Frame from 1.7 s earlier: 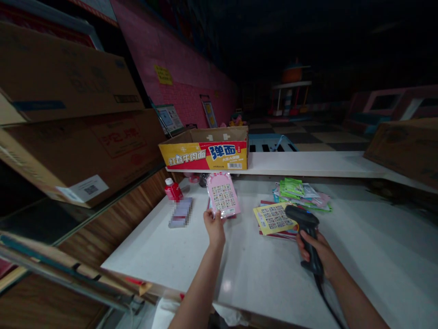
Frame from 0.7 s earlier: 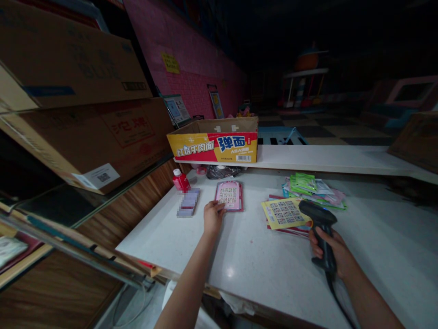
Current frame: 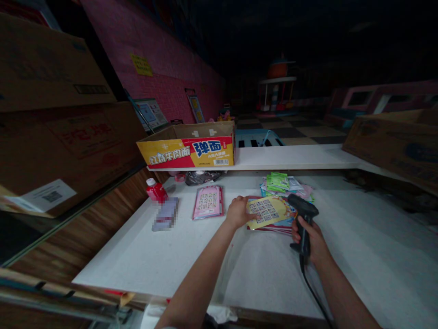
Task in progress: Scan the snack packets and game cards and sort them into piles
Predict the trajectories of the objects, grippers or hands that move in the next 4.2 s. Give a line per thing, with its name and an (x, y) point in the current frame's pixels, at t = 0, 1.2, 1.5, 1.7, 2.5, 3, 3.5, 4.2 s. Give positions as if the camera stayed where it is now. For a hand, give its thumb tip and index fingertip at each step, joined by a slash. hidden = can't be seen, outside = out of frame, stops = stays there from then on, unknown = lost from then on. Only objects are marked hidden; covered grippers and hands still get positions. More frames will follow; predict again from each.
black barcode scanner: (304, 219) (300, 220) (292, 224) (288, 226) (288, 226) (293, 227) stops
yellow card packet: (266, 211) (241, 183) (238, 184) (236, 185) (236, 185) (232, 187) (208, 201) (208, 200)
left hand: (258, 217)/(252, 201) (239, 200)/(235, 196) (236, 200)/(233, 197) (237, 200)/(233, 199) (236, 201)/(232, 200) (231, 202)/(229, 201) (200, 212)/(198, 209) (220, 214)/(211, 208)
right hand: (297, 217)/(297, 221) (293, 218)/(289, 216) (284, 223)/(280, 219) (280, 228)/(279, 231) (280, 228)/(278, 228) (285, 224)/(282, 223) stops

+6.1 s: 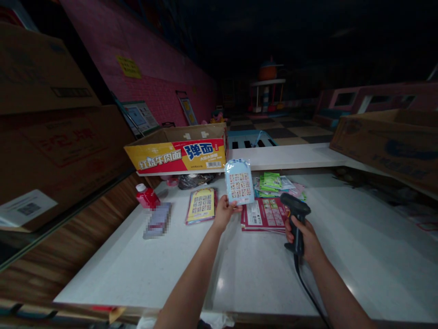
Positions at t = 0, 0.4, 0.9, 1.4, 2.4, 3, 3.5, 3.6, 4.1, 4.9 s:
black barcode scanner: (297, 218) (284, 225) (282, 226) (287, 224) (292, 225) (294, 223) (298, 218) (298, 217) (299, 218) (284, 227)
light blue card packet: (240, 182) (232, 185) (232, 185) (230, 185) (200, 206) stops
dark red card packet: (266, 213) (266, 213) (266, 213) (266, 213) (266, 213) (266, 213) (266, 213) (266, 213) (265, 217) (231, 189)
left hand: (237, 200)/(233, 199) (233, 202)/(232, 200) (233, 201)/(231, 200) (232, 203)/(231, 202) (199, 219)/(196, 210) (208, 220)/(212, 212) (257, 216)/(255, 201) (260, 219)/(256, 200) (256, 224)/(249, 203) (227, 203)/(224, 201)
right hand: (289, 216)/(291, 221) (278, 225)/(275, 223) (274, 228)/(273, 227) (279, 223)/(278, 225) (285, 222)/(283, 224) (287, 220)/(288, 224) (290, 216)/(290, 216) (290, 215)/(291, 216) (291, 214)/(292, 217) (277, 225)/(277, 226)

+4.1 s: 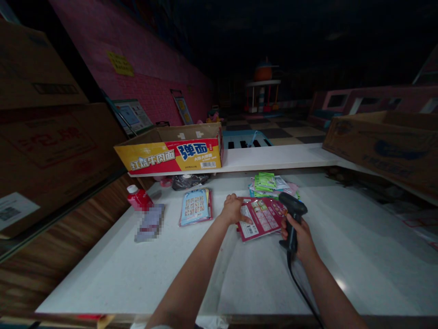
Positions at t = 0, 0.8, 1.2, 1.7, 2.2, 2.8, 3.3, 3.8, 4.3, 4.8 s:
black barcode scanner: (293, 218) (278, 227) (277, 227) (279, 227) (282, 225) (283, 225) (284, 225) (286, 224) (293, 219) (292, 219)
dark red card packet: (259, 218) (226, 190) (222, 190) (223, 190) (221, 193) (196, 206) stops
left hand: (251, 224)/(244, 204) (222, 204)/(219, 202) (220, 205)/(217, 202) (220, 205)/(218, 202) (216, 207)/(215, 206) (182, 215)/(179, 212) (204, 220)/(199, 213) (212, 217)/(212, 209) (253, 217)/(247, 197) (254, 217)/(245, 198)
right hand: (285, 214)/(286, 217) (272, 225)/(271, 227) (270, 229)/(271, 231) (271, 228)/(275, 237) (274, 224)/(274, 226) (276, 224)/(275, 226) (276, 224)/(277, 226) (278, 221)/(278, 224) (287, 217)/(287, 222) (286, 216)/(286, 221)

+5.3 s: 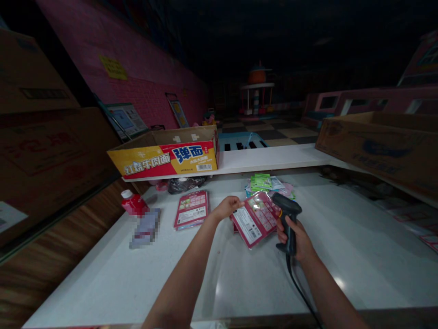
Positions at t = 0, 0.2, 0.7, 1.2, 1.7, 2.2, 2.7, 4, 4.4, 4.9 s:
black barcode scanner: (288, 218) (289, 218) (281, 223) (276, 225) (275, 226) (277, 226) (281, 225) stops
dark red card packet: (256, 218) (247, 201) (223, 192) (224, 192) (224, 191) (223, 192) (222, 194) (191, 209) stops
left hand: (246, 204)/(238, 209) (233, 199)/(229, 205) (223, 208)/(217, 207) (220, 210)/(216, 207) (220, 211)/(216, 208) (220, 209)/(216, 207) (214, 211)/(212, 210) (205, 221)/(194, 218) (210, 221)/(189, 217) (204, 221)/(182, 218)
right hand: (285, 217)/(282, 221) (285, 218)/(280, 219) (276, 223)/(275, 225) (268, 227)/(268, 226) (267, 228)/(267, 226) (269, 227)/(268, 227) (274, 223)/(275, 228) stops

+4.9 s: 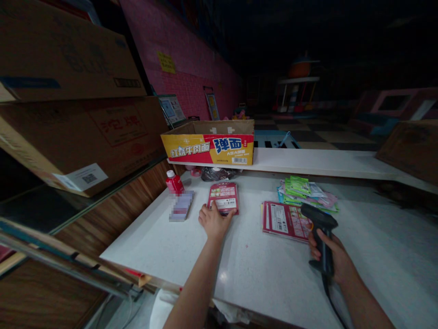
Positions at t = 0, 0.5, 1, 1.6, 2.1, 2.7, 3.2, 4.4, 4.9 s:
black barcode scanner: (323, 231) (323, 231) (324, 231) (334, 230) (329, 228) (328, 229) (332, 229) (316, 233) (321, 231)
dark red card packet: (287, 220) (287, 220) (287, 220) (287, 220) (290, 216) (292, 222) (296, 227) (260, 185) (260, 184)
left hand: (233, 209)/(213, 202) (236, 213)/(237, 201) (237, 213)/(238, 205) (280, 225)/(275, 195) (282, 225)/(280, 197) (281, 227)/(276, 202) (287, 219)/(284, 215) (249, 199)/(250, 199) (249, 200)/(247, 198)
right hand: (314, 230)/(313, 234) (315, 230)/(314, 233) (316, 230)/(314, 233) (327, 224)/(325, 230) (323, 224)/(318, 226) (322, 223)/(316, 225) (326, 224)/(322, 231) (308, 232)/(309, 239) (314, 229)/(312, 232)

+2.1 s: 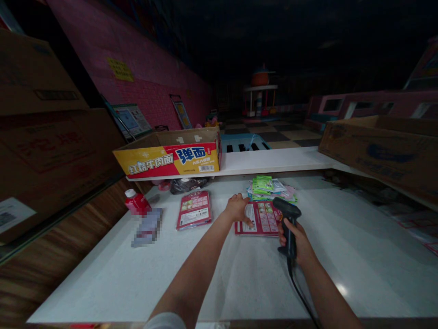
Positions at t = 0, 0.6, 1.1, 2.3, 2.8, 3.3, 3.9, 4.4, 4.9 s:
black barcode scanner: (289, 222) (288, 223) (290, 223) (278, 230) (282, 227) (288, 226) stops
dark red card packet: (259, 218) (262, 223) (263, 228) (229, 192) (228, 191) (192, 205) (193, 210) stops
left hand: (253, 228)/(250, 200) (253, 230)/(247, 206) (254, 221)/(253, 217) (220, 209)/(221, 208) (219, 210)/(218, 207) (185, 217)/(184, 217) (186, 221)/(188, 213) (197, 226)/(199, 219) (199, 224)/(199, 217)
right hand: (283, 219)/(281, 222) (282, 219)/(280, 221) (284, 219)/(284, 226) (272, 230)/(274, 236) (276, 226)/(276, 229) (280, 225)/(280, 228) stops

